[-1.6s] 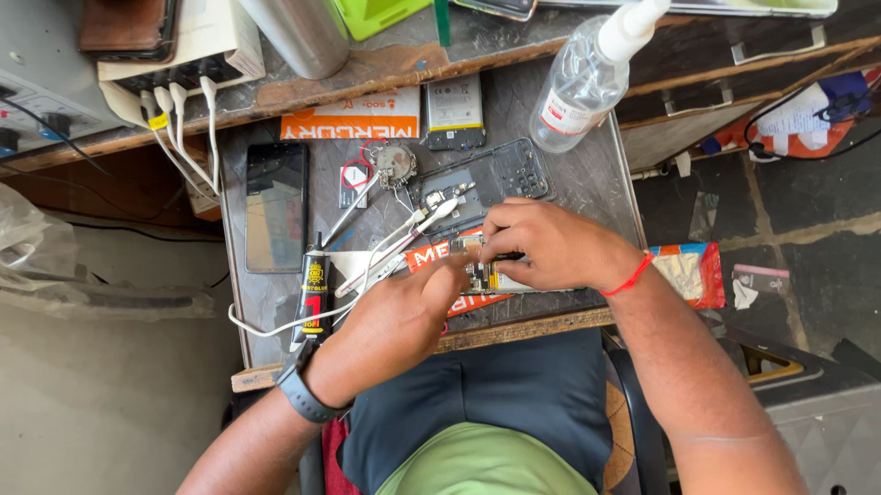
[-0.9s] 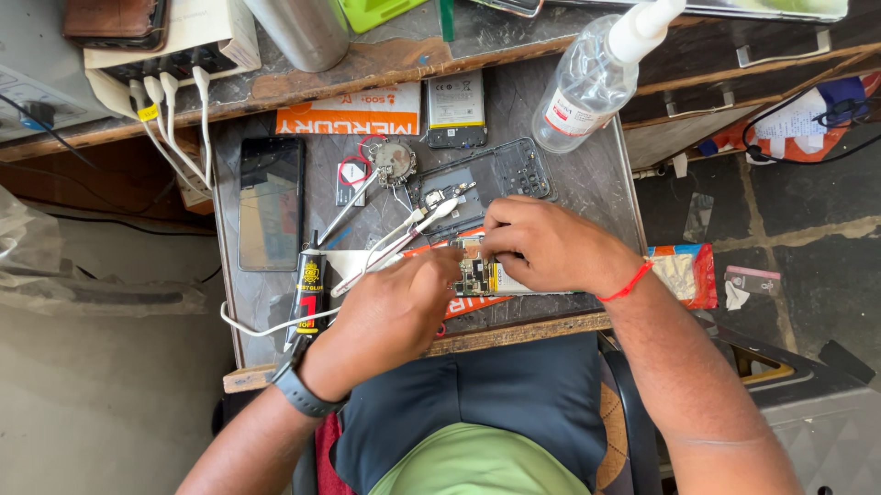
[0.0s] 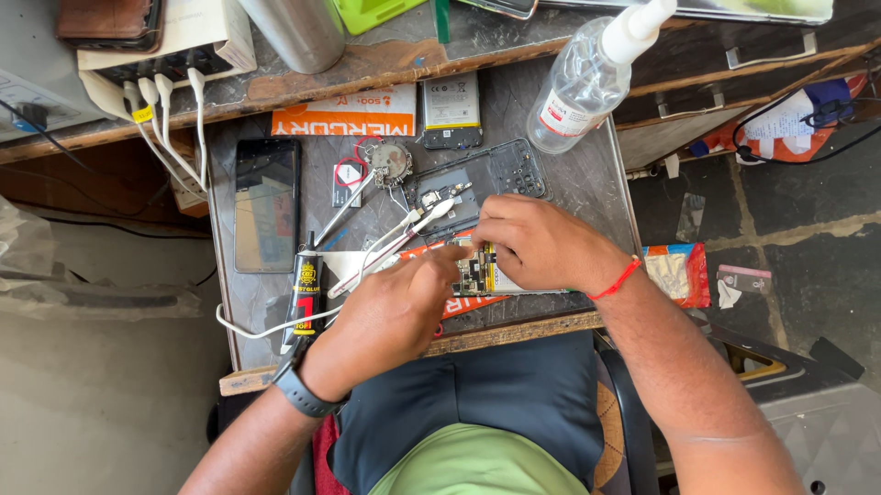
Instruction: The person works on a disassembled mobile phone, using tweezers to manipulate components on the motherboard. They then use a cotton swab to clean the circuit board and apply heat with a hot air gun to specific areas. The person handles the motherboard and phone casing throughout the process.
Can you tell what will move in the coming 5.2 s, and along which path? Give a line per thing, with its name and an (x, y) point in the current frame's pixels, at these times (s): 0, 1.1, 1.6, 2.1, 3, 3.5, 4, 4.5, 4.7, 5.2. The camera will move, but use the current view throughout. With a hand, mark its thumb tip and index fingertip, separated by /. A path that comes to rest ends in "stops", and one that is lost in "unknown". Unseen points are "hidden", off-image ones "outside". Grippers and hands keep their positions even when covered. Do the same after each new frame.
red precision screwdriver: hidden (424, 229) (424, 183) (409, 196) (417, 197) stops
left hand: (436, 297)/(442, 273) (449, 237)/(419, 218) (449, 189)/(419, 166) (431, 209)/(408, 166) (438, 199)/(414, 162) (441, 200)/(418, 160) stops
right hand: (499, 244)/(479, 243) (483, 236)/(482, 217) (504, 198)/(500, 187) (498, 243)/(495, 213) (490, 279)/(486, 230) (498, 317)/(470, 234) (493, 312)/(473, 237) (480, 295)/(470, 235) (480, 297)/(471, 239) (491, 317)/(467, 234)

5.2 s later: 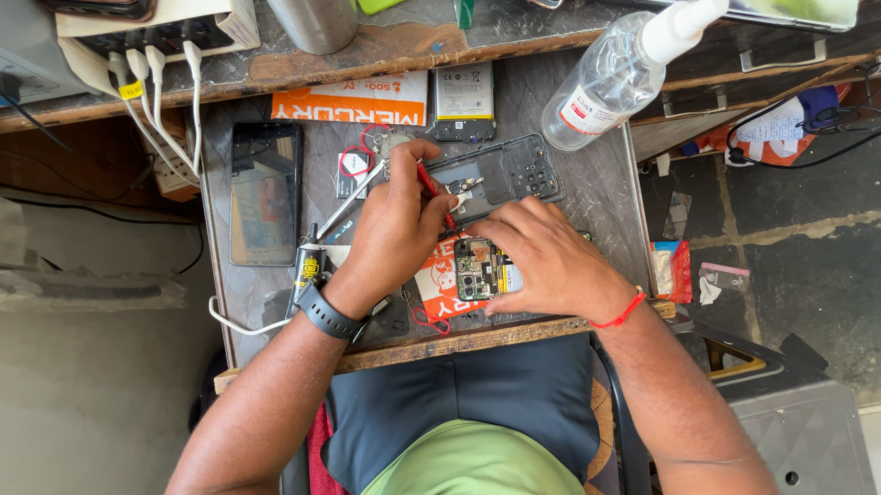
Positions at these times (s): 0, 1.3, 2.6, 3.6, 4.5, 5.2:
red precision screwdriver: (434, 193) hidden (312, 216) stops
metal tweezers: hidden hidden (398, 221) (427, 265) (415, 221) (438, 207)
left hand: (449, 198)/(428, 152) (410, 186)/(377, 124) (398, 220)/(383, 196) (422, 267)/(404, 250) (406, 211)/(392, 184) (430, 183)/(424, 155)

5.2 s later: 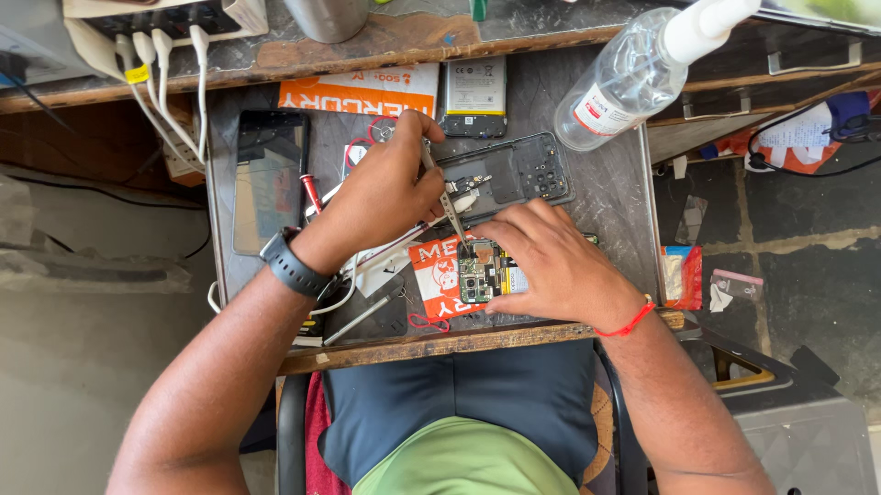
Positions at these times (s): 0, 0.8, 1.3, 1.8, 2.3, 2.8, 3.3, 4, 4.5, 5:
green phone motherboard: (479, 271) (479, 271) (477, 272) (478, 272) (476, 270) (475, 270) (475, 271) (476, 269) (476, 252) (483, 251)
metal tweezers: (445, 197) (449, 195) (447, 196) (440, 192) (434, 217) (432, 223) (421, 213) (424, 270) (462, 270) (467, 271)
left hand: (437, 172)/(432, 142) (444, 172)/(443, 138) (445, 173)/(445, 140) (435, 167)/(433, 134) (433, 210)/(422, 176) (428, 219)/(415, 193) (417, 199)/(407, 183) (404, 289)/(412, 250) (451, 320)/(455, 280) (473, 332)/(475, 276)
right hand: (494, 311)/(477, 231) (493, 310)/(480, 237) (493, 311)/(482, 239) (493, 311)/(484, 235) (493, 306)/(481, 237) (492, 307)/(480, 238) (492, 305)/(478, 236) (492, 307)/(480, 233) (478, 284)/(494, 223) (471, 281)/(495, 214)

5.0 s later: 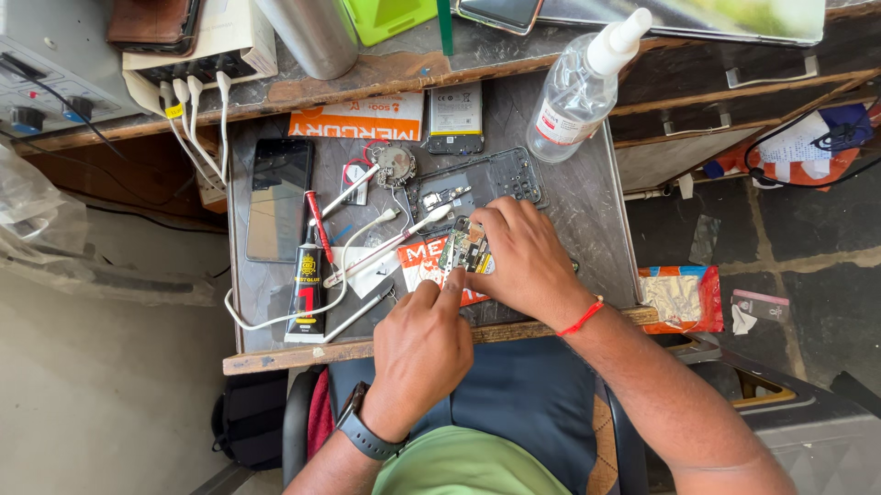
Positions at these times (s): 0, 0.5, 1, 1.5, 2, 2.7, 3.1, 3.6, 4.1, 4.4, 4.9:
green phone motherboard: (465, 249) (462, 253) (461, 252) (462, 248) (469, 246) (465, 217) (463, 223) (465, 230) stops
metal tweezers: (449, 264) (462, 261) (462, 259) (452, 263) (438, 214) (437, 160) (431, 169) (459, 179) stops
left hand: (455, 317)/(456, 268) (503, 335)/(473, 263) (514, 345)/(475, 263) (455, 325)/(468, 278) (457, 272)/(459, 229) (439, 209)/(452, 183) (458, 240)/(453, 183) (470, 242)/(472, 206) stops
right hand: (457, 277)/(474, 216) (481, 260)/(473, 219) (481, 259)/(474, 218) (464, 280)/(477, 217) (462, 275)/(478, 214) (489, 229)/(504, 206) (488, 228)/(504, 214) (489, 230)/(501, 216) stops

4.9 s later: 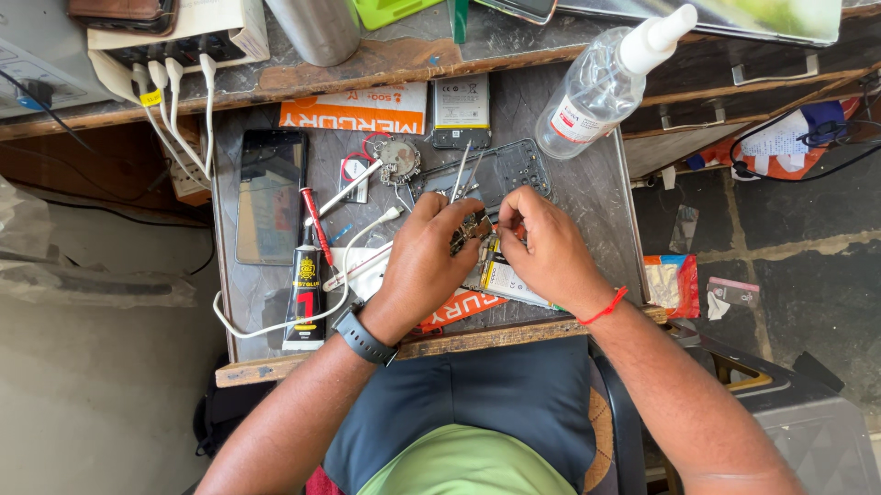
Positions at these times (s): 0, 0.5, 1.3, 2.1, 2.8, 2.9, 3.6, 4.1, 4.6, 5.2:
green phone motherboard: (471, 230) (471, 229) (471, 233) (471, 233) (468, 231) (467, 230) (470, 242) (507, 237) stops
metal tweezers: (464, 176) (465, 176) (468, 179) (467, 181) (465, 179) (463, 177) (460, 175) (457, 190) (462, 197) (455, 188)
left hand: (475, 242)/(477, 203) (472, 243)/(476, 203) (476, 246)/(481, 209) (475, 245)/(480, 210) (475, 245)/(477, 205) (472, 243)/(475, 203) (480, 264)/(482, 206) (471, 240)/(471, 225) (478, 257)/(476, 236) (466, 239)/(469, 222)
right hand: (500, 230)/(508, 216) (501, 228)/(501, 222) (495, 232)/(497, 225) (496, 234)/(497, 227) (495, 238)/(499, 231) (498, 239)/(501, 231) (498, 243)/(494, 235) (548, 238)/(536, 236) (546, 243)/(531, 244) (522, 248)/(521, 235)

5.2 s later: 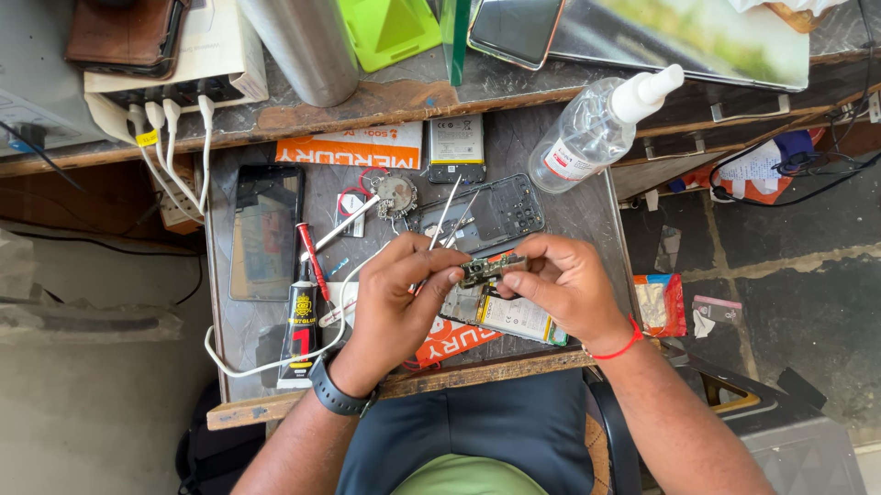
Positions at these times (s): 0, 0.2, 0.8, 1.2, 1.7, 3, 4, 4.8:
green phone motherboard: (491, 269) (489, 277) (503, 258) (552, 247) (551, 267) (549, 265) (563, 258) (587, 270)
metal tweezers: (446, 224) (446, 220) (444, 209) (483, 259) (514, 284) (518, 288) (374, 285) hidden
white-headed cleaning brush: (337, 313) (337, 313) (337, 313) (337, 313) (337, 313) (337, 313) (337, 313) (460, 232)
left hand: (458, 274)/(461, 257) (451, 264)/(461, 264) (451, 256)/(465, 225) (481, 287)/(487, 245) (495, 312)/(507, 277) (505, 314)/(513, 280) (358, 302)/(348, 273) (460, 227)/(459, 182)
right hand: (511, 279)/(510, 265) (520, 294)/(499, 272) (532, 250)/(493, 221) (607, 246)/(548, 197) (558, 312)/(555, 215) (533, 307)/(571, 231) (616, 243)/(561, 219) (641, 244)/(589, 231)

